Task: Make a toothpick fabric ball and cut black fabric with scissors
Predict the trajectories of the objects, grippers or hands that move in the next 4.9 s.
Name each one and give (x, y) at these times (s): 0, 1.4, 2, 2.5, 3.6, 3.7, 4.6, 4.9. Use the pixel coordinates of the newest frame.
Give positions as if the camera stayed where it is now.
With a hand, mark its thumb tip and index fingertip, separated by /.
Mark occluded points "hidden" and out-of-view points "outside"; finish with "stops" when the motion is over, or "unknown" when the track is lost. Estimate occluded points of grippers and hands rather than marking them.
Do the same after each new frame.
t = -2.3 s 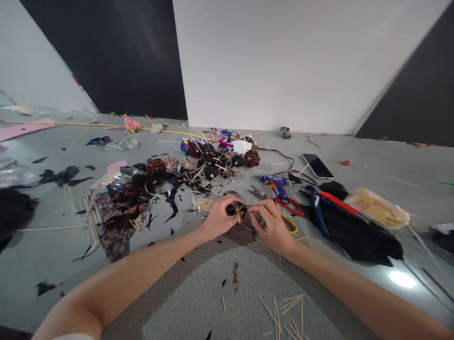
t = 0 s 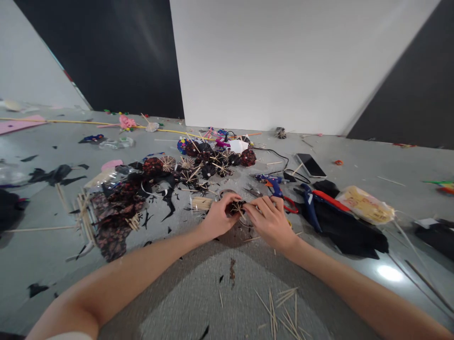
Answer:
left hand: (240, 214)/(242, 201) (240, 215)/(243, 201) (241, 208)/(238, 198) (243, 207)/(238, 197) (244, 205)/(239, 196) (245, 207)/(240, 198) stops
right hand: (251, 212)/(244, 210) (245, 212)/(248, 214) (278, 199)/(273, 206) (263, 217)/(263, 230) (254, 214)/(250, 208) (250, 215)/(247, 206) (248, 214)/(243, 211) (250, 212)/(244, 212)

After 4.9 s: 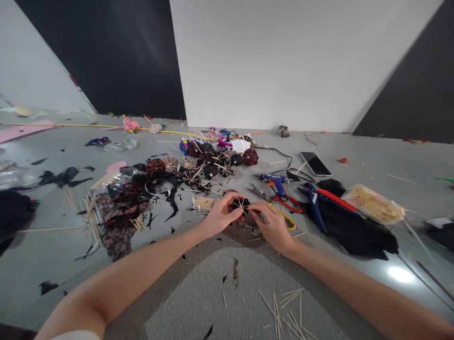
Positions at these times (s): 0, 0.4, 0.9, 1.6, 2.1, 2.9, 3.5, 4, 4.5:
dark fabric ball with toothpick spokes: (240, 206) (243, 206) (246, 204) (248, 203) (244, 204) (247, 212) stops
left hand: (245, 209)/(246, 200) (238, 198)/(242, 198) (208, 183)/(209, 188) (242, 204)/(247, 197) (248, 214)/(246, 197) (258, 238)/(251, 201) (257, 239)/(253, 205) (256, 239)/(254, 213) (256, 238)/(255, 213)
right hand: (253, 212)/(247, 212) (254, 212)/(249, 211) (257, 210)/(254, 210) (257, 213)/(254, 213) (254, 216)/(249, 212) (257, 213)/(253, 208) (259, 218)/(257, 213) (258, 220)/(257, 216) (259, 220)/(257, 217)

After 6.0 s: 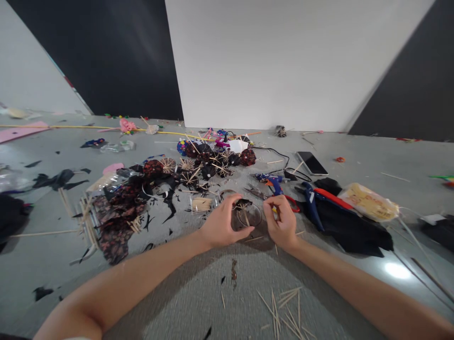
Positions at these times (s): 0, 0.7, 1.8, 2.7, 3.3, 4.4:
left hand: (252, 229)/(243, 198) (253, 237)/(246, 203) (252, 239)/(247, 204) (249, 232)/(244, 201) (245, 225)/(243, 200) (249, 231)/(242, 200)
right hand: (267, 205)/(265, 206) (258, 207)/(258, 209) (255, 209)/(256, 213) (266, 200)/(263, 207) (259, 210)/(257, 210) (273, 197)/(270, 208)

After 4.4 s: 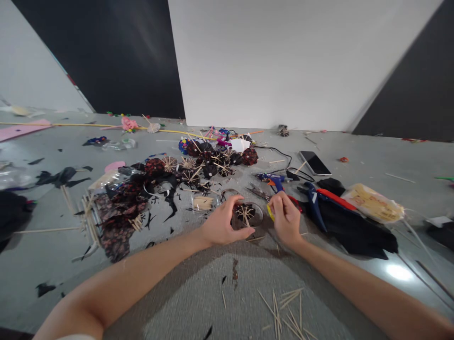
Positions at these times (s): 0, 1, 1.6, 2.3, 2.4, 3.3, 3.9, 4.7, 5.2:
dark fabric ball with toothpick spokes: (245, 213) (246, 212) (243, 209) (233, 198) (234, 199) (245, 209) (242, 205) (232, 197) (244, 205)
left hand: (251, 231)/(244, 200) (258, 237)/(245, 201) (256, 230)/(242, 199) (229, 195)/(231, 192) (232, 196)/(232, 192) (254, 232)/(245, 199) (254, 225)/(241, 197) (224, 193)/(228, 189) (249, 219)/(241, 192)
right hand: (276, 197)/(272, 208) (255, 212)/(254, 210) (260, 206)/(259, 208) (270, 198)/(267, 206) (263, 204)/(262, 211) (254, 209)/(255, 209) (255, 207)/(255, 209) (258, 206)/(257, 212) (252, 208)/(254, 210)

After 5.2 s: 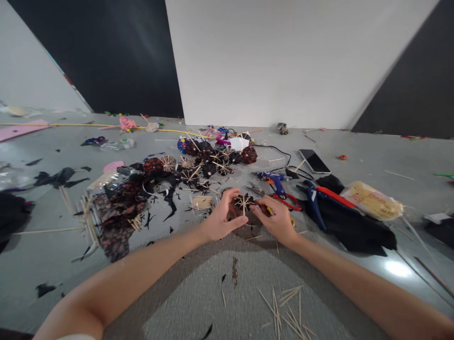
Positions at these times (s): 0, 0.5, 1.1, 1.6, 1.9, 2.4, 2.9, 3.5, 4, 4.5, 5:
dark fabric ball with toothpick spokes: (243, 204) (244, 207) (241, 201) (235, 195) (234, 194) (241, 201) (243, 206) (242, 205) (229, 191) stops
left hand: (248, 218)/(240, 191) (253, 230)/(244, 195) (245, 211)/(240, 192) (238, 200)/(232, 189) (233, 195)/(231, 189) (241, 207)/(236, 191) (248, 220)/(238, 193) (252, 220)/(240, 195) (226, 189)/(225, 188) (214, 187)/(225, 188) (218, 189)/(225, 189)
right hand: (252, 206)/(254, 209) (255, 205)/(254, 208) (254, 205)/(254, 209) (257, 205)/(258, 210) (264, 200)/(257, 200) (255, 204)/(254, 203) (254, 207)/(254, 205) (255, 205)/(255, 208) (263, 201)/(261, 202) (260, 203)/(257, 210) (262, 207)/(265, 217)

